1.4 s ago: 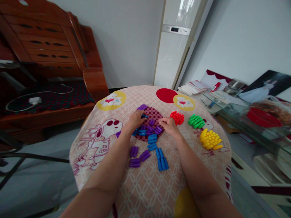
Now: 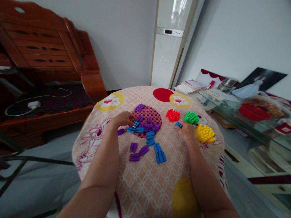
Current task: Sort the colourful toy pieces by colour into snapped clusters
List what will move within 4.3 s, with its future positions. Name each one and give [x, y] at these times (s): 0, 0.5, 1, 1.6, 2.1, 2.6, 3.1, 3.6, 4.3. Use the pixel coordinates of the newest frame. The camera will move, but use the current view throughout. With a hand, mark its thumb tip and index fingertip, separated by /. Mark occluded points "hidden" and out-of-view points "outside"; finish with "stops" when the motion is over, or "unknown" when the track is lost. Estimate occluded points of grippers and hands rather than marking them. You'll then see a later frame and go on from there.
blue toy piece: [136, 124] [143, 115] [166, 126] [180, 123] [180, 125] [180, 125] hidden hidden hidden
blue toy piece: [151, 134] [151, 134] [151, 134] [151, 134] [151, 134] [148, 129] [152, 131] [163, 125] [171, 124]
left hand: [133, 124]/[135, 122] [141, 116]/[143, 114] [165, 125]/[168, 123] [141, 115]/[142, 113] [144, 133]/[148, 129] [143, 127]/[149, 127] [148, 133]/[151, 129] [161, 129]/[162, 126] [166, 128]/[169, 125]
right hand: [177, 126]/[179, 127] [185, 120]/[182, 125] [168, 126]/[166, 125] [183, 123]/[183, 126] [185, 121]/[184, 125] [184, 121]/[183, 125] [176, 123]/[175, 129] [164, 129]/[163, 129] [169, 127]/[169, 122]

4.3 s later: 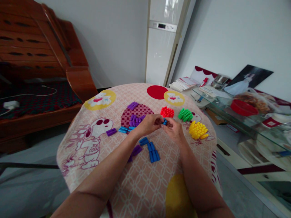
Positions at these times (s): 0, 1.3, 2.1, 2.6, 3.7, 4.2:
blue toy piece: [164, 122] [176, 126] [178, 126] [178, 126] hidden hidden
blue toy piece: [151, 147] [151, 147] [162, 138] [168, 133] [173, 125] [174, 128]
left hand: [159, 126]/[163, 123] [150, 135]/[155, 133] [161, 156]/[166, 155] [166, 136]/[170, 132] [162, 126]/[165, 121] [148, 120]/[151, 118]
right hand: [163, 125]/[163, 120] [175, 123]/[179, 123] [183, 118]/[181, 123] [185, 117]/[183, 120] [176, 128]/[175, 127] [181, 121]/[180, 121]

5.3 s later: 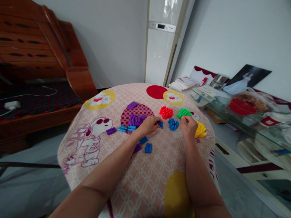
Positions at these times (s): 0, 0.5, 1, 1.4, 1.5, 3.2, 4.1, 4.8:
blue toy piece: [161, 124] [168, 121] [167, 122] [166, 119] [167, 119] hidden hidden hidden
blue toy piece: [123, 129] [123, 129] [123, 129] [123, 129] [123, 129] [123, 129] [123, 129] [131, 130]
left hand: [158, 126]/[162, 125] [164, 121]/[168, 121] [164, 124]/[169, 122] [164, 121]/[167, 118] [165, 121]/[167, 118] [132, 130]/[134, 128] [161, 120]/[163, 119] [128, 130]/[128, 128]
right hand: [183, 117]/[181, 119] [181, 116]/[174, 117] stops

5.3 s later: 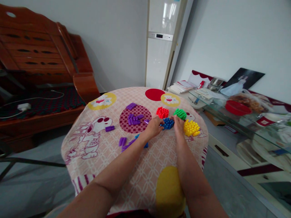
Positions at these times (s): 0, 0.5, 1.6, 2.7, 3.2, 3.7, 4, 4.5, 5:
blue toy piece: [138, 136] [138, 136] [158, 124] hidden hidden hidden hidden hidden hidden
blue toy piece: [146, 145] [146, 145] [146, 145] [146, 145] [160, 133] [168, 128] [167, 129] hidden hidden
purple toy piece: [147, 122] [147, 122] [147, 122] [147, 122] [147, 122] [147, 122] [149, 119] [150, 123] [166, 134]
left hand: [162, 128]/[164, 126] [161, 127]/[164, 124] [155, 126]/[159, 125] [145, 138]/[145, 136] [157, 132]/[159, 133] [166, 129]/[168, 126] [151, 119]/[151, 117] [148, 124]/[150, 119] [163, 135]/[166, 133]
right hand: [176, 115]/[171, 117] [176, 115]/[170, 117] [176, 115]/[170, 117] [176, 115]/[170, 117] [176, 115]/[170, 117] [176, 115]/[170, 117] [176, 115]/[170, 117] [175, 118]/[173, 117] [177, 132]/[175, 128]

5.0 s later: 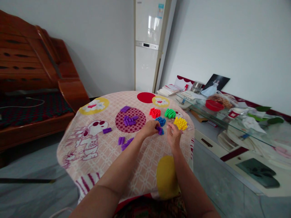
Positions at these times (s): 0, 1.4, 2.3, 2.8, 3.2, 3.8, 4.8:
purple toy piece: [160, 130] [154, 133] [154, 133] [157, 134] [166, 134] stops
purple toy piece: [125, 109] [125, 109] [125, 109] [125, 109] [125, 109] [127, 108] [131, 125]
bunch of purple toy pieces: [130, 121] [130, 121] [130, 121] [130, 121] [130, 121] [130, 121] [133, 129]
left hand: [157, 132]/[160, 130] [153, 135]/[154, 133] [153, 136]/[155, 133] [158, 137]/[160, 135] [151, 128]/[153, 126] [130, 109]/[126, 105] [132, 128]/[134, 123]
right hand: [169, 127]/[167, 124] [163, 128]/[163, 124] [164, 126]/[164, 123] [159, 135]/[158, 136] [167, 134]/[168, 135] [168, 134]/[168, 136] [166, 135]/[166, 134]

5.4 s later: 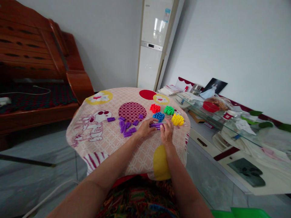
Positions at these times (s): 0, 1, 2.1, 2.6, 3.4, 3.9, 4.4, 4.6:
purple toy piece: [135, 123] [135, 123] [135, 123] [143, 124] [156, 127] [159, 127] stops
left hand: [156, 130]/[158, 122] [161, 130]/[162, 125] [164, 134]/[163, 125] [143, 122]/[142, 122] [156, 130]/[159, 126] [160, 131]/[162, 125] [161, 132]/[163, 126] [161, 133]/[163, 127]
right hand: [162, 126]/[160, 126] [165, 125]/[162, 126] [171, 124]/[166, 123] stops

